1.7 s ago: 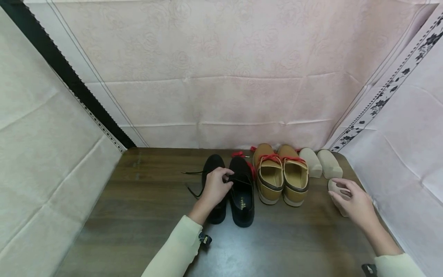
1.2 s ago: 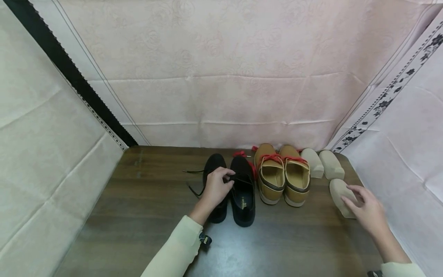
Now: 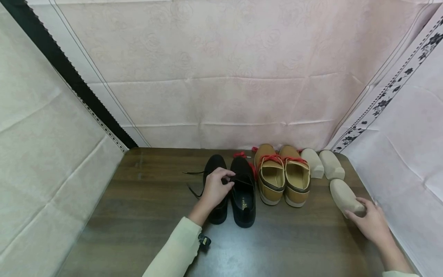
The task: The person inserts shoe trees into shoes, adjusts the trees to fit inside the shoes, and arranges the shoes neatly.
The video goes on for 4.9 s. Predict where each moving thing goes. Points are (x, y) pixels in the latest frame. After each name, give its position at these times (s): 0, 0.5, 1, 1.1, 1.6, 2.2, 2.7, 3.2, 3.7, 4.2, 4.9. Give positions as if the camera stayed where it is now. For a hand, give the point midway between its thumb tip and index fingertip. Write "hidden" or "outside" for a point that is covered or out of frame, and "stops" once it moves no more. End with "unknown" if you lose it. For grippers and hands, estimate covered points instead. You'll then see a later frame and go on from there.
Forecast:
beige foam shoe tree: (345, 197) (345, 198) (345, 198) (345, 198) (345, 199) (344, 199) (341, 196) (340, 191) (338, 189) (332, 186) (319, 182)
right hand: (351, 203) (351, 204) (351, 204) (351, 205) (352, 206) (351, 206) (350, 205) (350, 199) (349, 197) (344, 192) (332, 190)

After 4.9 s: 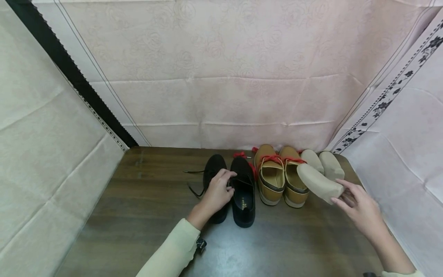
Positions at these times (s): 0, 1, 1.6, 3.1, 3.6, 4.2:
beige foam shoe tree: (319, 183) (299, 185) (286, 186) (265, 197) (262, 198) (258, 199)
right hand: (332, 191) (312, 190) (301, 191) (279, 197) (275, 198) (270, 198)

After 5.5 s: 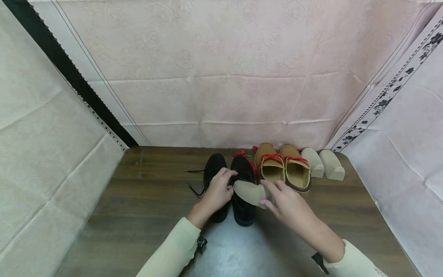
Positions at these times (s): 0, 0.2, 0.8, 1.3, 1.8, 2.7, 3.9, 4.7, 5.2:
right hand: (259, 191) (258, 189) (254, 186) (252, 187) (252, 188) (252, 188) (249, 188) stops

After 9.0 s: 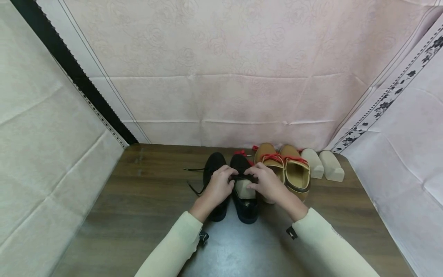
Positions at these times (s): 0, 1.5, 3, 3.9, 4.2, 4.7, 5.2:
beige foam shoe tree: (244, 189) (243, 187) (244, 186) (244, 186) (240, 183) (236, 182) (228, 179)
black leather lace-up shoe: (243, 193) (243, 192) (243, 191) (244, 191) (240, 188) (236, 186) (228, 183)
left hand: (235, 178) (235, 178) (221, 172) (207, 185) (206, 186) (204, 184) (196, 180)
right hand: (244, 181) (241, 177) (251, 184) (253, 188) (249, 186) (244, 185) (235, 182)

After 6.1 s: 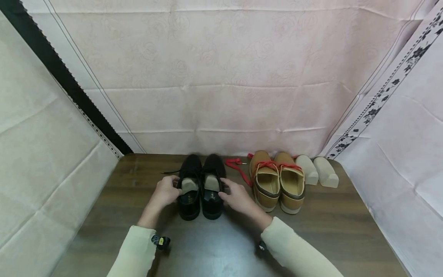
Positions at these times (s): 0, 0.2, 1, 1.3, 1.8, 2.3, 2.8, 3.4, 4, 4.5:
beige foam shoe tree: (212, 183) (208, 182) (198, 179) (196, 179) stops
black leather lace-up shoe: (213, 187) (210, 186) (200, 184) (198, 183) (196, 182) (197, 182) (198, 179) stops
black leather lace-up shoe: (190, 188) (187, 186) (176, 184) (173, 183) (170, 182) stops
left hand: (179, 185) (177, 184) (164, 180) (162, 179) (158, 179) (157, 177) (161, 169) (184, 168) (210, 173) (225, 177)
right hand: (217, 186) (214, 185) (204, 181) (202, 180) (200, 180) (201, 179) (209, 179) (229, 180) (258, 184) (275, 181)

